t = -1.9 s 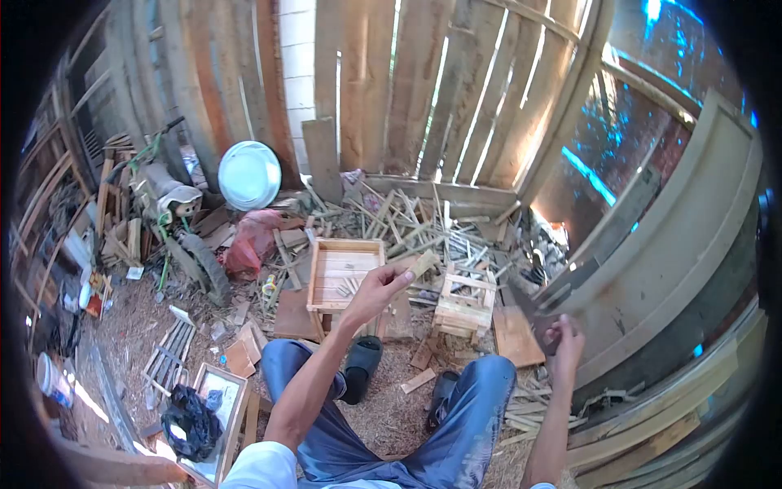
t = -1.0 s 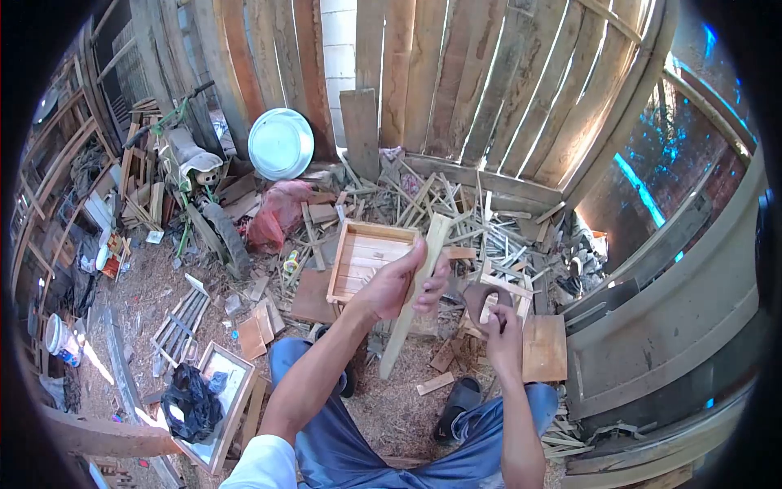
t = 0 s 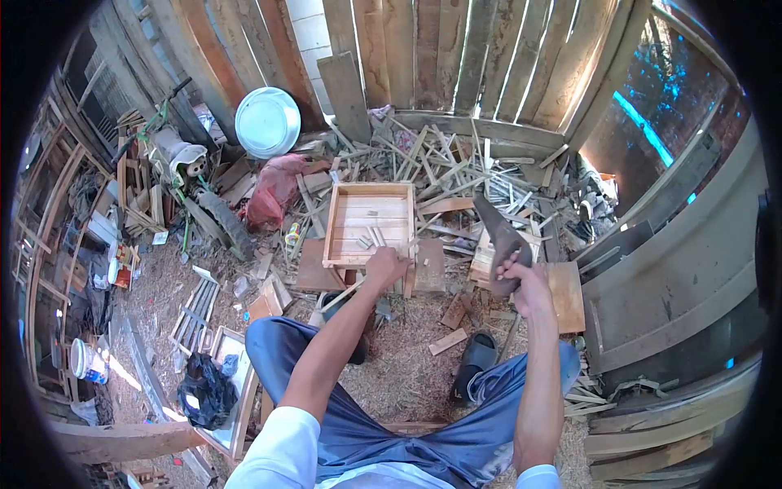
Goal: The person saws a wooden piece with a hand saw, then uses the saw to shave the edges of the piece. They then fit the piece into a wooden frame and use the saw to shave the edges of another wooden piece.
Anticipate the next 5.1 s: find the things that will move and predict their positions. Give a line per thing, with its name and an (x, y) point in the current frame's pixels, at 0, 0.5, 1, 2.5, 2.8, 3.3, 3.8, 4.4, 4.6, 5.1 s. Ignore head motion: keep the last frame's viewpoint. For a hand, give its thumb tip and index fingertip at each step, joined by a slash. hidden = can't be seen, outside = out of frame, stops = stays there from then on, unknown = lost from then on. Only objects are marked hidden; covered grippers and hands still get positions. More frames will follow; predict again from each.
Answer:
hand saw with brown handle: (501, 235) (511, 235) (534, 210) (431, 236) (463, 200) (459, 177) (449, 180) (523, 191) stops
long pale wooden slat: (364, 284) (351, 261) (372, 258) (370, 254) (387, 255) (436, 278) (446, 293) (468, 272) (472, 271) (474, 277)
left hand: (412, 257)/(394, 257) (399, 236)/(380, 226) (406, 245)/(396, 239) (410, 233)/(403, 236) (414, 233)/(410, 233) (446, 248)/(445, 246) (450, 244)/(450, 252) (461, 283)/(453, 294) (462, 283)/(453, 296) (464, 294)/(463, 298)
right hand: (505, 269)/(506, 258) (516, 260)/(518, 249) (551, 243)/(540, 253) (448, 271)/(456, 280) (464, 243)/(469, 256) (450, 237)/(472, 231) (461, 237)/(481, 229) (501, 220)/(517, 222) (507, 223)/(523, 224) (514, 218)/(531, 224)

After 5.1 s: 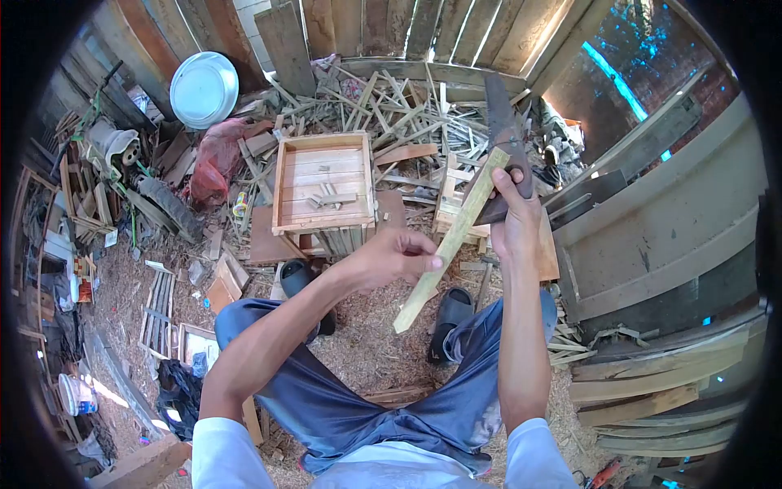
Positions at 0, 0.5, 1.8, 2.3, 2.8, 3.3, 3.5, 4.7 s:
hand saw with brown handle: (505, 134) (567, 155) (574, 287) (615, 270) (678, 130) (522, 85) (500, 105) (472, 118)
long pale wooden slat: (453, 240) (488, 233) (530, 314) (567, 279) (547, 282) (448, 211) (429, 202) (414, 202)
left hand: (443, 260)/(441, 264) (455, 252)/(453, 249) (515, 316)/(511, 308) (582, 253)/(576, 252) (626, 192)/(610, 147) (455, 197)/(460, 191) (434, 189)/(437, 185) (394, 225)/(394, 236)
right hand: (497, 169)/(517, 176) (560, 196)/(558, 206) (569, 320)/(574, 320) (611, 291)/(613, 292) (659, 206)/(660, 192) (524, 130)/(536, 131) (484, 140)/(496, 141) (464, 144)/(473, 135)

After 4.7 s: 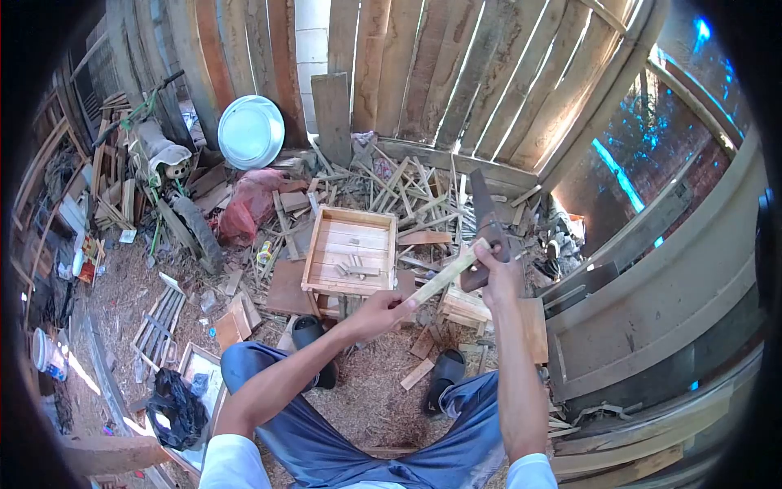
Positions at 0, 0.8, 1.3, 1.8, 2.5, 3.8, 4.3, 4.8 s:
hand saw with brown handle: (487, 222) (469, 199) (475, 205) (488, 206) (499, 209) (584, 260) (577, 252) (577, 257)
long pale wooden slat: (434, 285) (432, 282) (423, 283) (425, 296) (429, 291) (464, 283) stops
left hand: (415, 301)/(413, 310) (413, 279)/(413, 302) (416, 272)/(416, 291) (426, 295)/(433, 293) (419, 292)/(421, 295) (461, 283)/(461, 283) (463, 287)/(460, 292) (466, 282)/(446, 264)
right hand: (479, 243)/(487, 236) (483, 250)/(494, 241) (484, 235)/(491, 231) (480, 242)/(496, 239) (500, 236)/(508, 238) (574, 272)/(576, 274) (569, 267)/(571, 268) (567, 268)/(570, 271)

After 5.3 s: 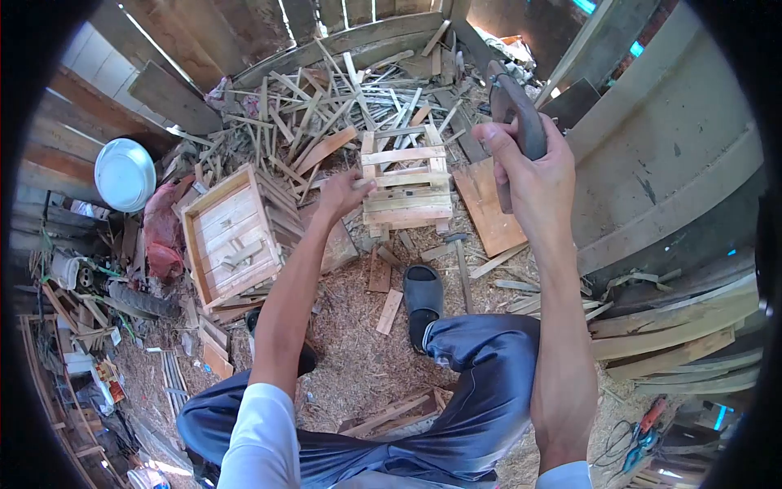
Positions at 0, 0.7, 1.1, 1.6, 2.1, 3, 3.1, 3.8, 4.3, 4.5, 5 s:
hand saw with brown handle: (503, 92) (234, 241) (215, 220) (202, 241) (237, 199) (265, 282) (265, 288) (290, 308) (266, 289) (253, 272) (277, 304)
long pale wooden slat: (385, 181) (235, 288) (201, 237) (210, 252) (252, 267) stops
left hand: (373, 187)/(360, 175) (164, 281)/(166, 251) (169, 270)/(160, 253) (203, 255)/(211, 238) (257, 261)/(256, 253) (247, 256)/(251, 258) stops
right hand: (486, 125)/(502, 128) (259, 283)/(265, 247) (229, 268)/(236, 238) (212, 273)/(238, 253) (265, 242)/(285, 253) (304, 315)/(323, 319) (295, 325)/(315, 328) (315, 347)/(336, 357) (291, 333)/(315, 341) (281, 311)/(306, 322) (294, 338)/(313, 336)

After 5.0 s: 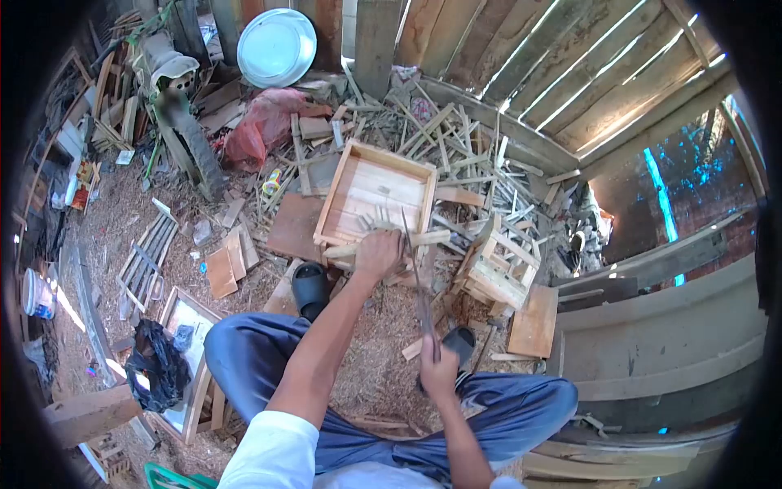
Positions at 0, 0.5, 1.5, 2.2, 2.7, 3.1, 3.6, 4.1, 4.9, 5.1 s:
hand saw with brown handle: (420, 291) (414, 277) (423, 264) (430, 297) (432, 307) (431, 294) (430, 288) (422, 248) (436, 288) (426, 240)
left hand: (404, 235)/(395, 237) (404, 245)/(396, 245) (393, 216)/(375, 197) (398, 215)/(381, 196) (399, 215)/(381, 196) (396, 217)/(378, 196) (395, 218)/(376, 195) (397, 219)/(379, 196) (400, 215)/(384, 194) (401, 215)/(386, 194)
right hand: (425, 325)/(426, 331) (416, 320)/(417, 332) (427, 302)/(428, 321) (434, 333)/(433, 349) (434, 335)/(430, 348) (440, 338)/(436, 351) (437, 335)/(434, 346) (430, 284)/(430, 301) (446, 328)/(444, 352) (437, 274)/(437, 298)

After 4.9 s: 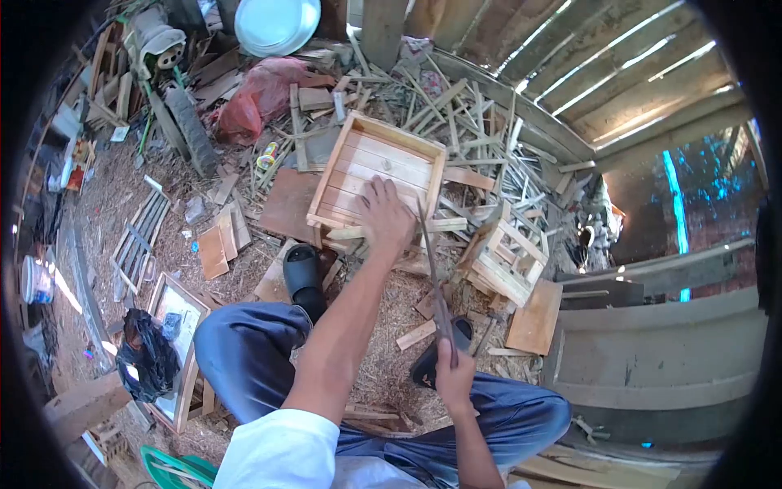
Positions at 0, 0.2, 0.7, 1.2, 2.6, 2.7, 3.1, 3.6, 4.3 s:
hand saw with brown handle: (436, 287) (428, 234) (426, 240) (425, 242) (440, 292) (444, 288) (432, 302) (426, 266) (429, 262)
left hand: (401, 201)/(384, 177) (402, 201)/(387, 177) (399, 209)/(385, 180) (397, 205)/(383, 176) (404, 207)/(391, 178) (400, 206)/(386, 179) (399, 210)/(387, 184) (396, 214)/(386, 185) (405, 221)/(399, 204)
right hand: (444, 333)/(439, 356) (438, 273)/(436, 298) (435, 275)/(431, 299) (430, 283)/(430, 304) (454, 341)/(449, 362) (460, 331)/(450, 353) (426, 369)/(432, 369) (436, 319)/(428, 339) (448, 310)/(431, 335)

